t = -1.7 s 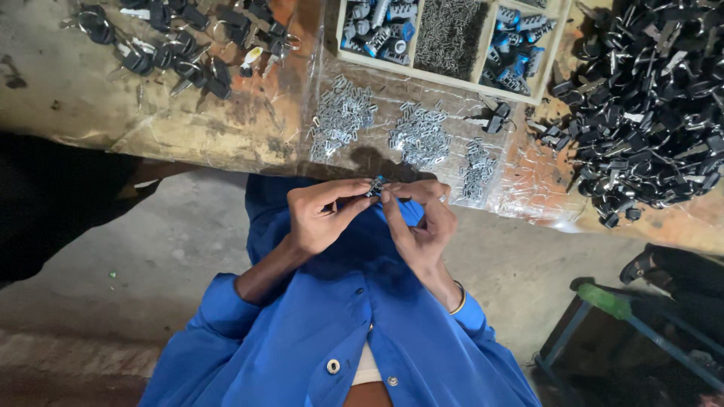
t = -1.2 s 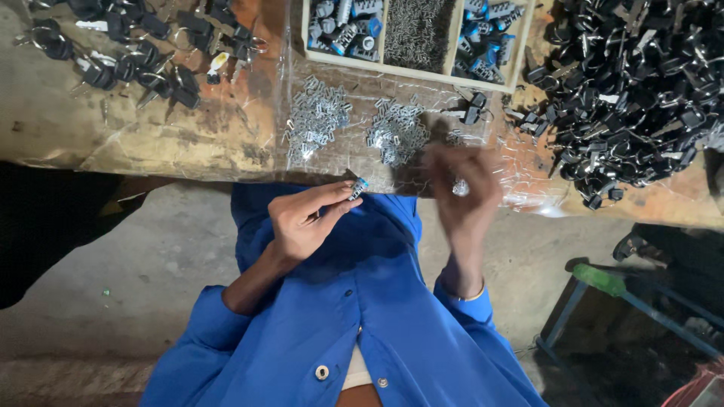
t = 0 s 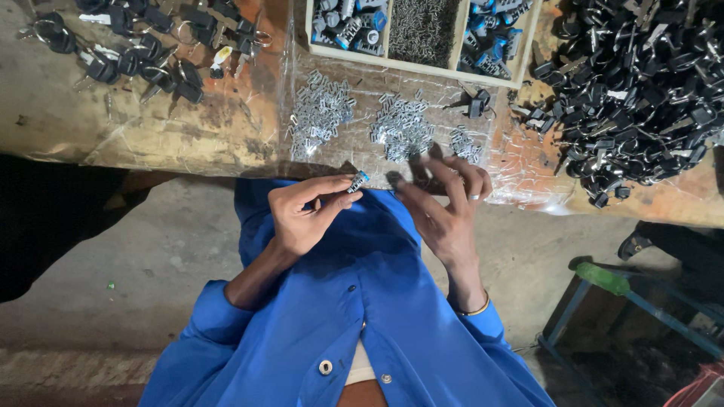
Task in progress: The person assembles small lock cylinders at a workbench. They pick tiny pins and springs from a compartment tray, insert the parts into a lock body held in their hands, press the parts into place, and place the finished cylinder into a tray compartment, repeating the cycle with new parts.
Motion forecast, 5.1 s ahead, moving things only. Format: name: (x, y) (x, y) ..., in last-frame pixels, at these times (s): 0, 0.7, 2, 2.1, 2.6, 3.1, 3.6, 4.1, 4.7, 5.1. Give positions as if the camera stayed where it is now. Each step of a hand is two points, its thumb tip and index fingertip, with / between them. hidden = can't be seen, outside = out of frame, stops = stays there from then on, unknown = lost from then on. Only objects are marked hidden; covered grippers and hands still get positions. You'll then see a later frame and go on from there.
silver lock cylinder with blue cap: (359, 182) (355, 182) (339, 176) (339, 176) (353, 203) (354, 186) (364, 187) (366, 200) (363, 288) hidden
black-headed keys on a ring: (474, 103) (474, 103) (474, 103) (474, 103) (474, 103) (519, 138) (400, 182) (395, 195) (398, 254) hidden
left hand: (351, 197)/(345, 182) (341, 197)/(343, 181) (334, 191)/(327, 173) (333, 189)/(328, 176) (351, 215)/(358, 201) (354, 186)/(354, 170) (361, 191)/(360, 176) (365, 206)/(360, 191) (346, 233)/(342, 224) (351, 223)/(332, 212)
right hand: (397, 196)/(401, 184) (359, 199)/(368, 184) (347, 189)/(360, 168) (347, 189)/(356, 174) (358, 225)/(369, 204) (508, 140)/(525, 138) (398, 187)/(402, 171) (385, 203)/(389, 191) (390, 252)/(385, 251) (612, 80)/(638, 57)

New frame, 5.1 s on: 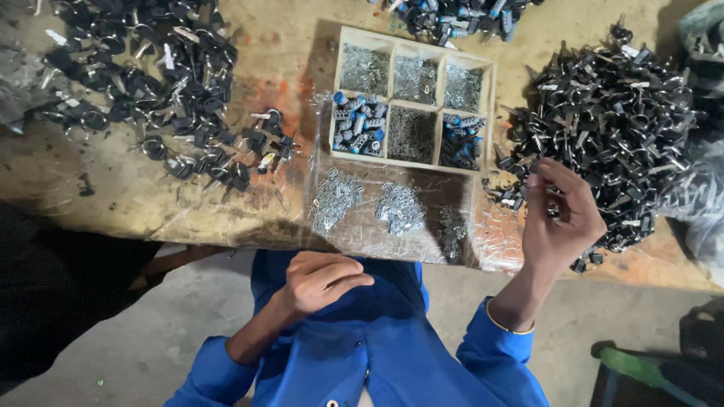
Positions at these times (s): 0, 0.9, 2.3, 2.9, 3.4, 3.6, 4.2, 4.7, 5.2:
silver lock cylinder with blue cap: hidden hidden (406, 129) (399, 108) (400, 100) (403, 93) (415, 86) stops
black-headed keys on a ring: (509, 197) (547, 214) (469, 182) (452, 165) hidden hidden hidden hidden hidden
left hand: (370, 278)/(356, 268) (452, 162)/(453, 160) (415, 139)/(407, 122) (395, 117)/(398, 98) (393, 110)/(396, 94) (397, 103)/(399, 87) (410, 95)/(409, 80) stops
right hand: (535, 176)/(546, 163) (556, 197)/(562, 195) (471, 196)/(483, 187) (456, 167)/(459, 155) (402, 123)/(411, 109) (420, 105)/(420, 92) (428, 85)/(423, 78) (425, 89)/(425, 78) (425, 87)/(421, 74)

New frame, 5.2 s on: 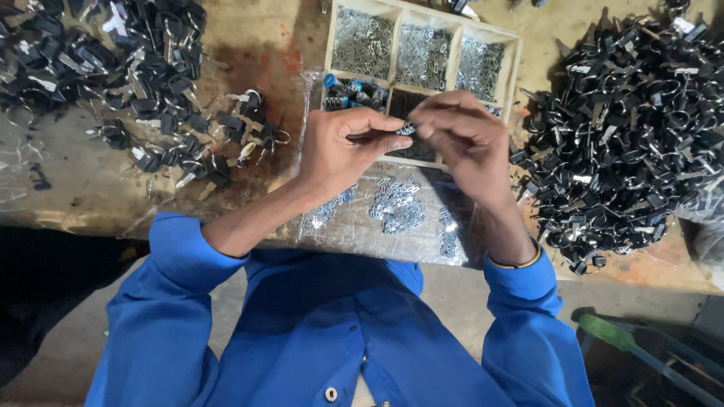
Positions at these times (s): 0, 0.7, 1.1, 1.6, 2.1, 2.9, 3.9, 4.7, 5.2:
right hand: (421, 130)/(416, 118) (439, 122)/(441, 110) (415, 138)/(415, 128) (415, 143)/(413, 133) (424, 126)/(429, 124) (438, 123)/(446, 119) (416, 139)/(412, 131) (419, 140)/(419, 131) (422, 137)/(421, 127)

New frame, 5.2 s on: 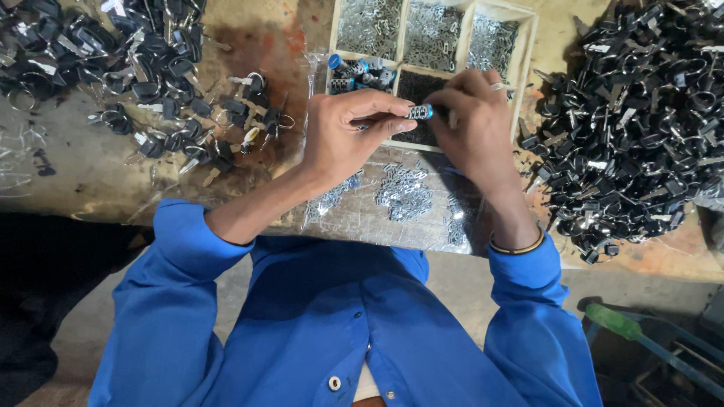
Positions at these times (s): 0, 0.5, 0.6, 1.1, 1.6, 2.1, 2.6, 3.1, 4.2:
silver lock cylinder with blue cap: (420, 112) (421, 110) (421, 111) (415, 115) (418, 113) (416, 117) (398, 180) (371, 266) (378, 266)
left hand: (407, 121)/(406, 107) (408, 118)/(407, 105) (408, 119)/(408, 105) (407, 124)/(407, 111) (409, 123)/(409, 111) (404, 127)/(401, 113) (385, 188)/(383, 181) (364, 276)/(361, 258) (368, 275)/(367, 265)
right hand: (431, 112)/(430, 101) (435, 107)/(432, 100) (434, 109)/(431, 101) (427, 117)/(428, 106) (433, 112)/(430, 101) (472, 179)/(479, 170) (431, 249)/(449, 244) (407, 275)/(414, 256) (397, 273)/(402, 259)

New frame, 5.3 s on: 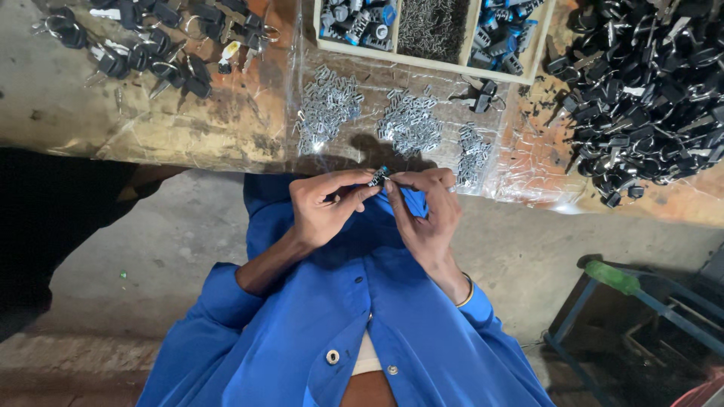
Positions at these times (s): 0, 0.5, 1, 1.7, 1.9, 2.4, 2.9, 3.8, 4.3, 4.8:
silver lock cylinder with blue cap: (379, 176) (380, 180) (381, 179) (381, 180) (378, 182) (365, 177) (367, 178) (350, 181) (344, 176) (345, 175)
left hand: (371, 191)/(368, 174) (370, 190)/(369, 177) (372, 192)/(369, 177) (368, 194)/(369, 179) (366, 193)/(367, 181) (356, 189)/(354, 175) (357, 191)/(354, 177) (341, 193)/(339, 179) (335, 188)/(332, 174) (339, 188)/(334, 174)
right hand: (388, 183)/(400, 177) (453, 171)/(464, 152) (420, 206)/(423, 202) (389, 190)/(401, 184) (382, 197)/(383, 183) (390, 191)/(395, 177) (393, 197)/(400, 184) (361, 186)/(369, 165) (374, 196)/(372, 184) (370, 192)/(374, 184)

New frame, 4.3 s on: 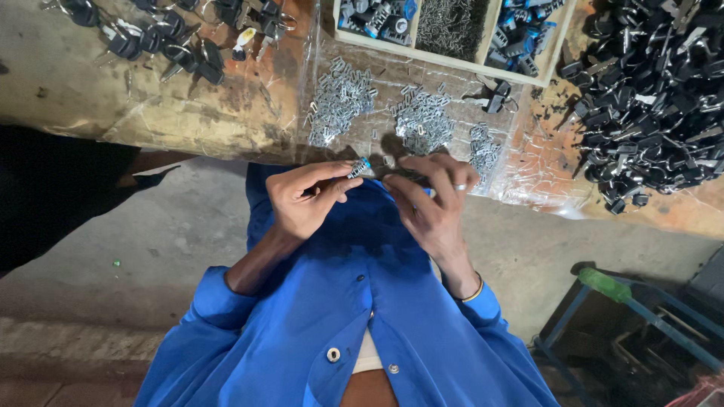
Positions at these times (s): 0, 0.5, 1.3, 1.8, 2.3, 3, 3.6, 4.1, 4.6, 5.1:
silver lock cylinder with blue cap: (359, 168) (360, 168) (353, 166) (348, 165) (368, 171) (384, 202) (396, 182) (394, 188) hidden hidden
black-headed keys on a ring: (494, 96) (494, 96) (494, 96) (494, 96) (494, 96) (494, 96) (445, 169) (406, 187) hidden hidden
left hand: (349, 181)/(347, 166) (353, 181)/(349, 166) (341, 180)/(339, 167) (337, 177)/(336, 164) (359, 183)/(357, 167) (381, 210)/(384, 194) (391, 185)/(397, 171) (391, 190)/(393, 174) (390, 214)/(387, 189) (395, 204)/(401, 176)
right hand: (388, 190)/(388, 178) (386, 186)/(391, 178) (354, 185)/(354, 169) (374, 188)/(377, 183) (375, 184)/(414, 149) (413, 186)/(419, 171) (457, 178)/(470, 162) (405, 199)/(410, 187) outside (626, 148)/(643, 144)

